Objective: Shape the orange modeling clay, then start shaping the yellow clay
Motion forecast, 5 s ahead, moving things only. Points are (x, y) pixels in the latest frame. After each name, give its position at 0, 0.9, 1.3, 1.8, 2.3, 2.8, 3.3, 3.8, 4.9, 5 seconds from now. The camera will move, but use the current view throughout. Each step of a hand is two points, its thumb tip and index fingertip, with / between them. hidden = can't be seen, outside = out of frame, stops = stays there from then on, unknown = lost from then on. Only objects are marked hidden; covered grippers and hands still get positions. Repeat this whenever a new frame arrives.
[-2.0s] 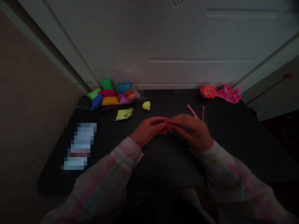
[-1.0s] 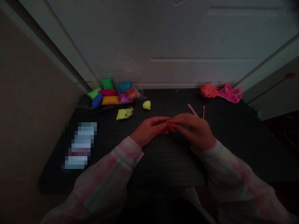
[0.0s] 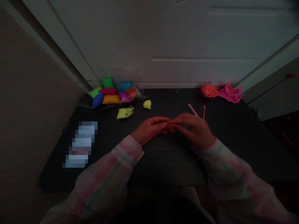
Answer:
orange modeling clay piece: (171, 126) (171, 126) (168, 119) (168, 120) (168, 120) (167, 121) (166, 120) stops
left hand: (169, 125)/(172, 122) (168, 123)/(172, 121) (164, 120)/(166, 114) (165, 121)/(167, 116) (166, 122)/(167, 117) (166, 123)/(168, 118) (166, 124)/(166, 117) (166, 126)/(165, 117) (166, 123)/(164, 115) (165, 123)/(165, 114)
right hand: (174, 127)/(168, 124) (174, 126)/(171, 124) (181, 120)/(175, 115) (171, 126)/(169, 124) (172, 125)/(169, 124) (171, 127)/(170, 126) (171, 126)/(170, 125) (171, 126)/(169, 124) stops

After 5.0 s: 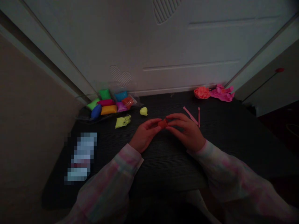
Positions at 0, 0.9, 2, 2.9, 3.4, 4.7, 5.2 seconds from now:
orange modeling clay piece: (163, 124) (163, 125) (163, 125) (163, 126) (164, 127) (158, 134) (158, 134)
left hand: (161, 128)/(161, 120) (162, 129)/(162, 122) (163, 130)/(162, 121) (165, 135)/(164, 123) (165, 134)/(165, 124) (164, 139)/(163, 139) (162, 138)/(163, 138)
right hand: (168, 129)/(166, 127) (167, 130)/(165, 128) (169, 127)/(165, 127) (167, 130)/(165, 128) (167, 132)/(166, 131) (161, 142)/(159, 137) (161, 141)/(159, 137)

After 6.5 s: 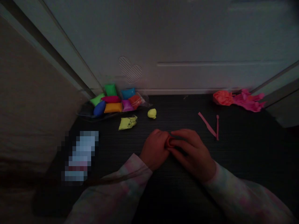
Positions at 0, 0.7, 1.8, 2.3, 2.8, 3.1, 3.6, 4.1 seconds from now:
orange modeling clay piece: (169, 142) (169, 143) (168, 142) (168, 144) (168, 145) (166, 148) (169, 143) (169, 143)
left hand: (167, 144)/(168, 146) (169, 143)/(169, 145) (172, 148)/(173, 141) (175, 150)/(171, 148) (175, 152)/(170, 151) (174, 160)/(169, 154) (174, 147)/(172, 142) (174, 151)/(171, 147)
right hand: (172, 148)/(169, 144) (172, 149)/(170, 149) (175, 149)/(172, 147) (174, 150)/(173, 148) (176, 151)/(172, 149) (175, 155)/(170, 152) (175, 150)/(174, 145) (176, 150)/(172, 147)

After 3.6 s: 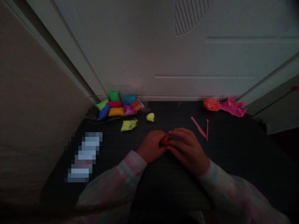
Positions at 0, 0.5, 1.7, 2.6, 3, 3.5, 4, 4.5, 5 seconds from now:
orange modeling clay piece: (165, 141) (165, 142) (163, 146) (169, 132) (170, 136) (167, 133) (157, 130) (165, 132) (168, 132)
left hand: (169, 146)/(168, 142) (169, 149)/(167, 146) (171, 155)/(168, 151) (164, 131)/(169, 131) (167, 134)/(172, 134) (161, 131)/(168, 131) (156, 124)/(158, 132) (164, 129)/(165, 130) (165, 130)/(167, 129)
right hand: (170, 147)/(168, 143) (171, 147)/(167, 144) (171, 151)/(166, 149) (175, 139)/(174, 132) (174, 142)/(173, 138) (177, 141)/(178, 128) (177, 139)/(174, 129) (176, 140)/(173, 128) (171, 143)/(173, 134)

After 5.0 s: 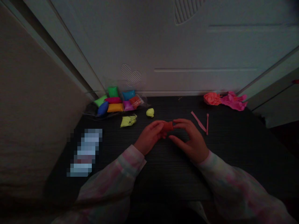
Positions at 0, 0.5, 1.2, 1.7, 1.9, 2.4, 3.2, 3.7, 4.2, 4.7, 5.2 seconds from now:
left hand: (164, 124)/(166, 124) (169, 132)/(170, 126) (168, 130)/(168, 126) (169, 131)/(169, 127) (170, 131)/(170, 127) (166, 128)/(168, 127) (165, 128)/(169, 128) (166, 128)/(169, 127) (165, 127)/(169, 127) (171, 132)/(172, 130) (168, 130)/(170, 130)

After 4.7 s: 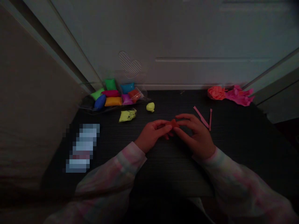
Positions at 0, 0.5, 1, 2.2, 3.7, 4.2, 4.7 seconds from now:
left hand: (173, 128)/(174, 126) (170, 125)/(172, 126) (170, 124)/(173, 125) (174, 130)/(175, 126) (177, 137)/(174, 125) stops
right hand: (176, 129)/(173, 126) (176, 130)/(173, 127) (176, 131)/(173, 127) (176, 132)/(175, 129) (177, 133)/(176, 131) (176, 134)/(174, 131) (174, 136)/(174, 134)

